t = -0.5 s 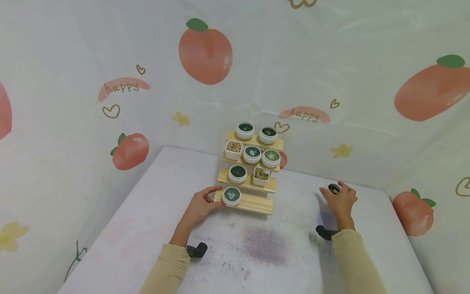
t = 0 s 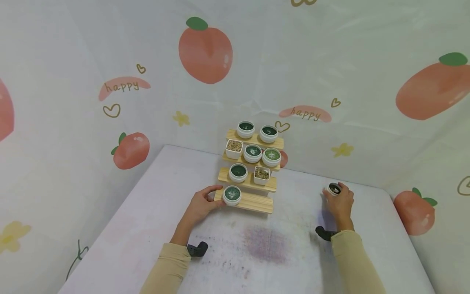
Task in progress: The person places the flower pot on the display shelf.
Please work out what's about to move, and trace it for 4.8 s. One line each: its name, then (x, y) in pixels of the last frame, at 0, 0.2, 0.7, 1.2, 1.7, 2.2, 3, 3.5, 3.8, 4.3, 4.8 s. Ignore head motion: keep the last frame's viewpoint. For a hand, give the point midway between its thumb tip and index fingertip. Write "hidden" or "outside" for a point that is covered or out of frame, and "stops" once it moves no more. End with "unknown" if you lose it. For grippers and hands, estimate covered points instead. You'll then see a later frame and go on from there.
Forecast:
round white flower pot with dark filling: (334, 190) (335, 191) (330, 188) (318, 186) (304, 185) (291, 188) (270, 195) (255, 199) stops
right hand: (333, 189) (334, 189) (328, 185) (315, 184) (303, 183) (288, 188) (268, 195) (254, 201) stops

